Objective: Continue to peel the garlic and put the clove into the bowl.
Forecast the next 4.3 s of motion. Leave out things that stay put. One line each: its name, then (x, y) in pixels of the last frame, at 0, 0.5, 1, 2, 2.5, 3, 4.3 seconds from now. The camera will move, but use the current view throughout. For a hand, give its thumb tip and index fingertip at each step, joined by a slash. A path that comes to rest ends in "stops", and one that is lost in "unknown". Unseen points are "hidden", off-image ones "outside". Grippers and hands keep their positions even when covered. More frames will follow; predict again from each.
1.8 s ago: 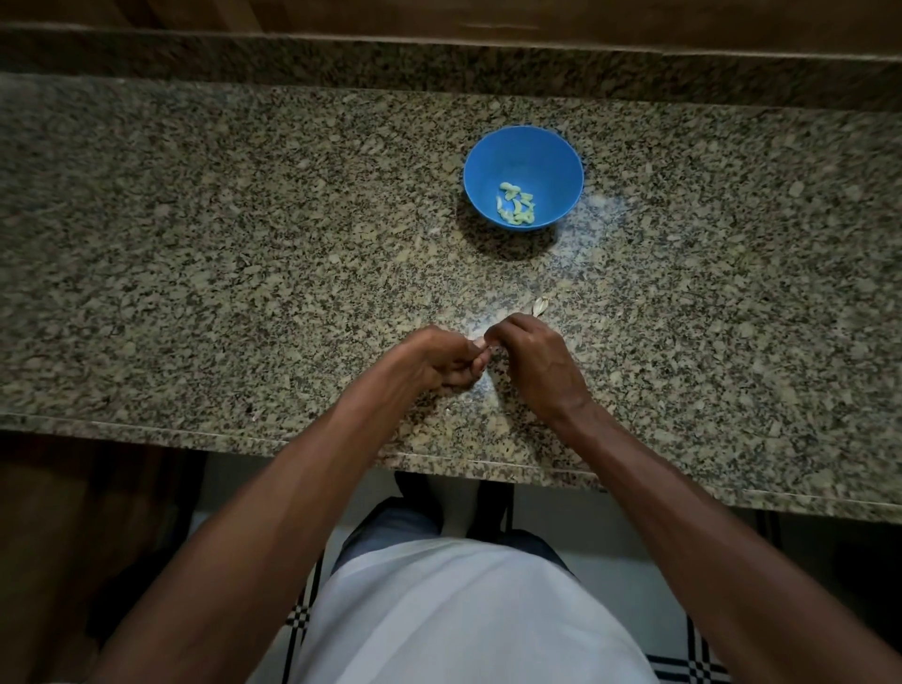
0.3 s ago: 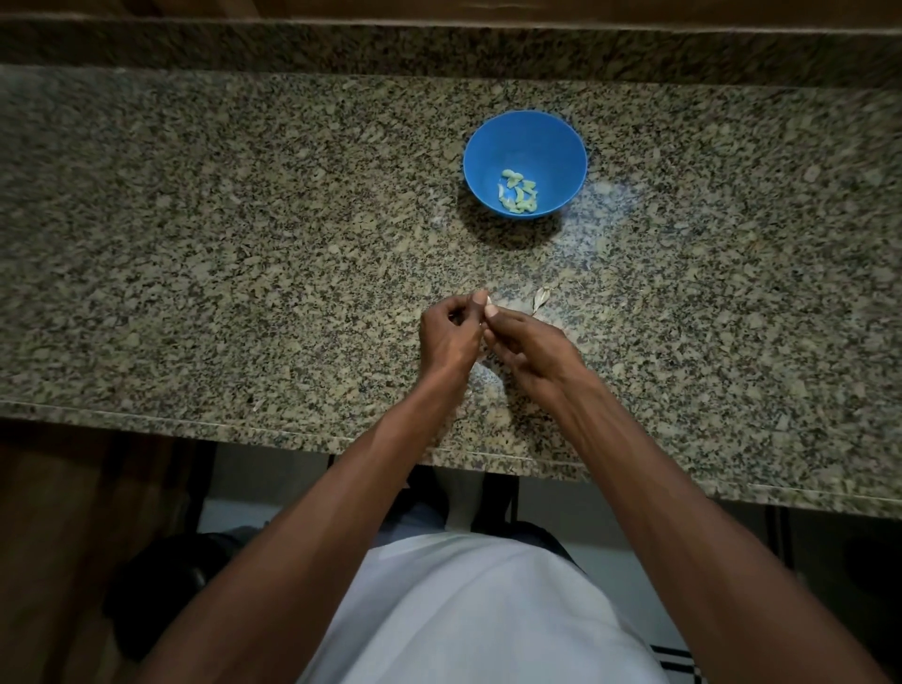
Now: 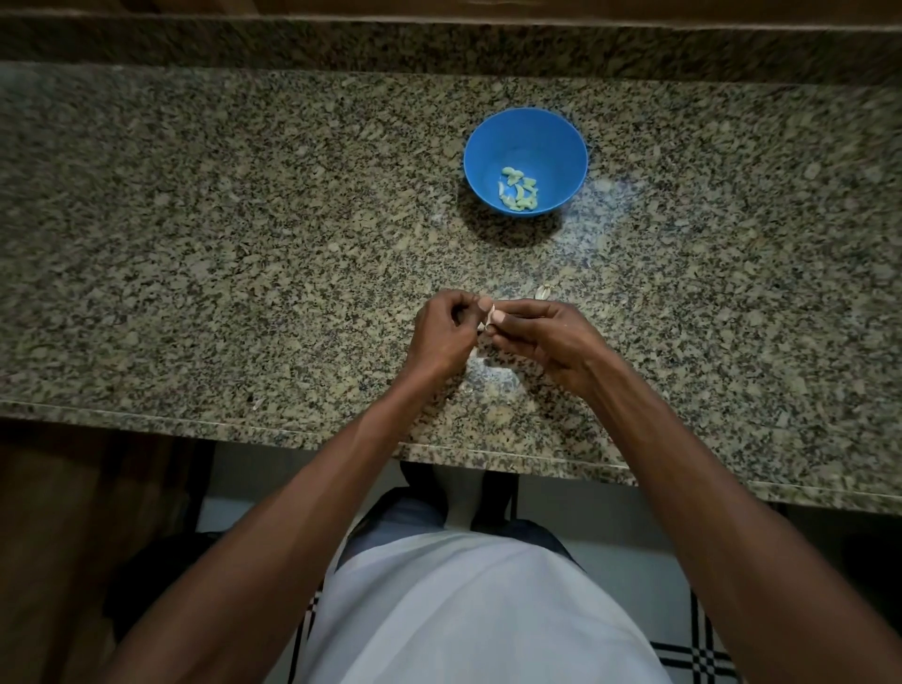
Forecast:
small garlic clove: (490, 313) (488, 301) (488, 307) (490, 322) (500, 315) (489, 314) (527, 312)
left hand: (484, 296)/(479, 305) (480, 289)/(474, 304) (479, 296)/(488, 306) (487, 329)/(466, 308) (494, 320)/(492, 300) (486, 318)/(484, 309) (507, 314)/(505, 313)
right hand: (495, 322)/(490, 313) (489, 314)/(490, 305) (491, 316)/(488, 303) (503, 322)/(501, 319) (509, 321)/(505, 310) (495, 320)/(495, 320) (538, 314)/(528, 309)

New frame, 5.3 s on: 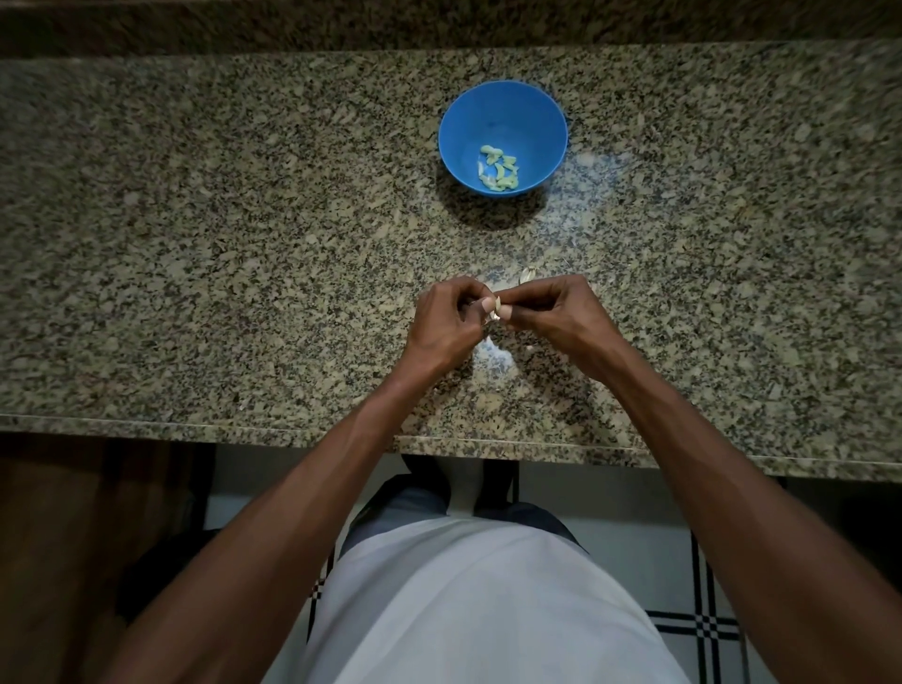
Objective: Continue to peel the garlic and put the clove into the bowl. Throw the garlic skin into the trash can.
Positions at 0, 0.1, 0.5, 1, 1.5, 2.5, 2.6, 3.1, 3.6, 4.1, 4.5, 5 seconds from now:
small garlic clove: (496, 306) (497, 304) (543, 256) (537, 264) stops
scrap of garlic skin: (486, 303) (487, 301) (445, 296) (410, 308) (365, 333) (304, 388) (274, 398) (3, 640) outside outside (178, 626) hidden
left hand: (484, 301)/(486, 300) (487, 300)/(489, 300) (443, 300)/(439, 293) (414, 324)/(407, 316) (365, 342)/(358, 337) (306, 393)/(303, 394) (275, 405)/(271, 406) (3, 649)/outside outside outside (166, 635)/(180, 624) (131, 639)/(152, 628)
right hand: (500, 313)/(500, 299) (503, 314)/(499, 299) (558, 263)/(548, 243) (496, 327)/(494, 317) (489, 369)/(484, 364) (421, 410)/(418, 397) (406, 402)/(396, 396) (4, 602)/outside outside (96, 682)/(110, 659) (163, 623)/(161, 623) (142, 607)/(154, 591)

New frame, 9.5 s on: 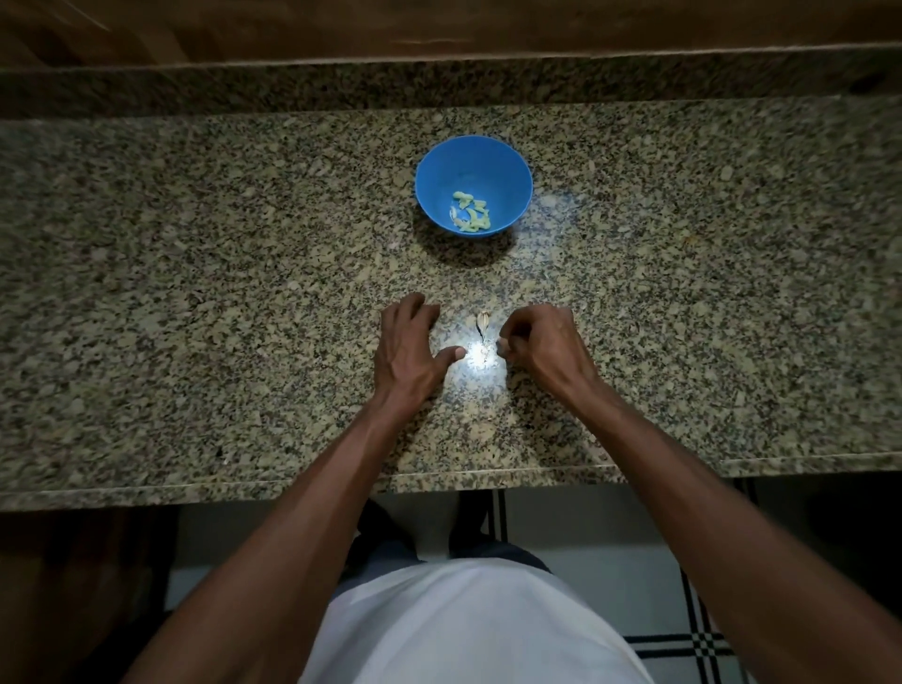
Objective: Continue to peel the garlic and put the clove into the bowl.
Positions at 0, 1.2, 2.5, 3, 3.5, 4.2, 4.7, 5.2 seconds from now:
small garlic clove: (502, 344) hidden (471, 320) (469, 321) (463, 331) (466, 320) stops
left hand: (466, 344)/(436, 312) (459, 347)/(436, 313) (460, 314)/(465, 315) (464, 314)/(460, 310) (455, 331)/(459, 342) (465, 323)/(457, 314) (467, 317)/(455, 313) (458, 314)/(458, 322)
right hand: (519, 335)/(506, 338) (515, 365)/(504, 355) (477, 323)/(475, 325) (480, 314)/(476, 310) (480, 325)/(473, 325) (468, 328)/(462, 315) (466, 320)/(473, 317) (469, 320)/(463, 325)

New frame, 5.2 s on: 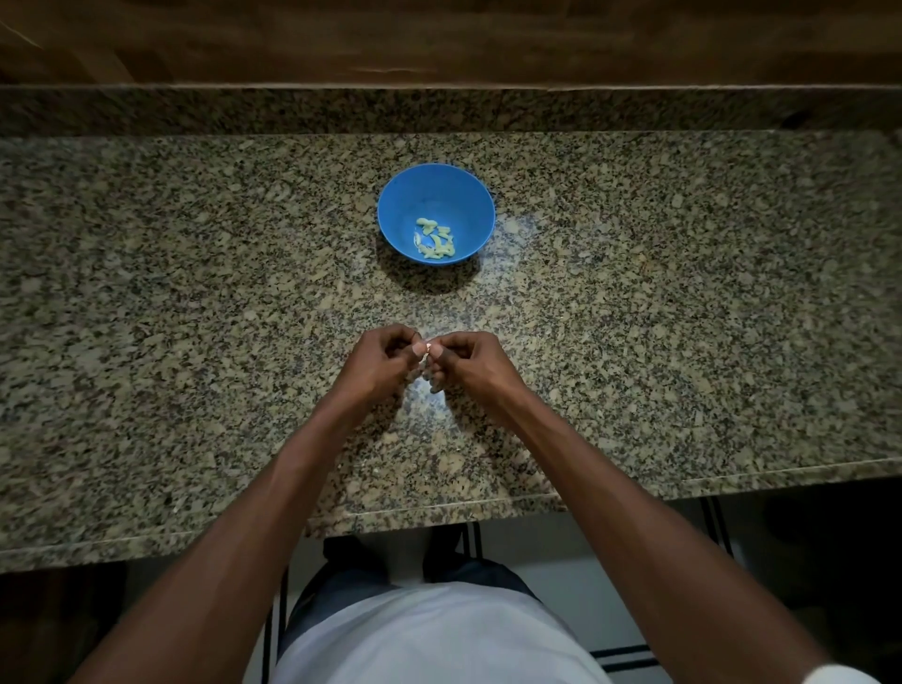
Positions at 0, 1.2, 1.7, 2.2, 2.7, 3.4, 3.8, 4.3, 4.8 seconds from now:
small garlic clove: (427, 347) (420, 343) (422, 348) (416, 360) (409, 369) (441, 367) (438, 376) (435, 356) (438, 348)
left hand: (423, 344)/(423, 353) (412, 332)/(415, 338) (415, 347)/(411, 346) (411, 361)/(410, 350) (405, 361)/(401, 357) (436, 371)/(433, 368) (431, 382)/(445, 380) (429, 357)/(440, 365) (437, 353)/(429, 343)
right hand: (435, 349)/(429, 354) (413, 355)/(415, 336) (428, 362)/(422, 347) (429, 364)/(426, 359) (457, 368)/(455, 357) (447, 366)/(467, 349) (456, 365)/(466, 351) (449, 347)/(454, 328) (447, 346)/(440, 337)

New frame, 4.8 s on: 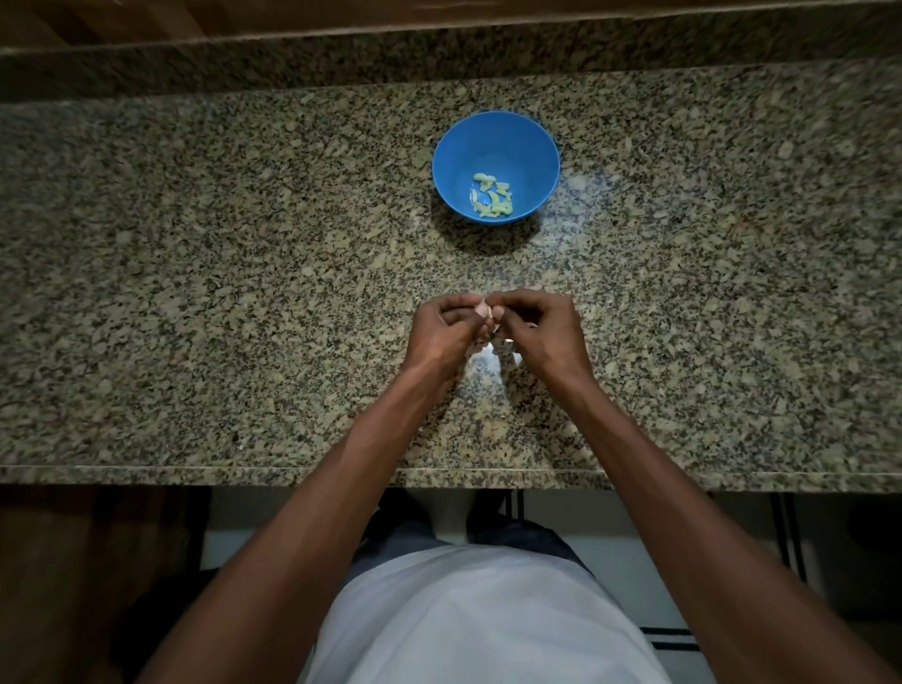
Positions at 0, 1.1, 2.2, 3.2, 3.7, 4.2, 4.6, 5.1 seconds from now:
garlic piece with pointed papery husk: hidden hidden hidden hidden (484, 321) (494, 330) (502, 337) (499, 371)
left hand: (487, 317)/(479, 306) (469, 320)/(473, 314) (474, 311)/(480, 309) (459, 351)/(456, 352) (427, 332)/(431, 316) (423, 357)/(439, 339) (400, 321)/(427, 283) (424, 392)/(430, 380)
right hand: (498, 310)/(490, 300) (485, 326)/(502, 304) (490, 322)/(508, 309) (490, 327)/(493, 302) (480, 326)/(477, 322) (458, 349)/(454, 345) (511, 337)/(488, 328) (487, 336)/(482, 353)

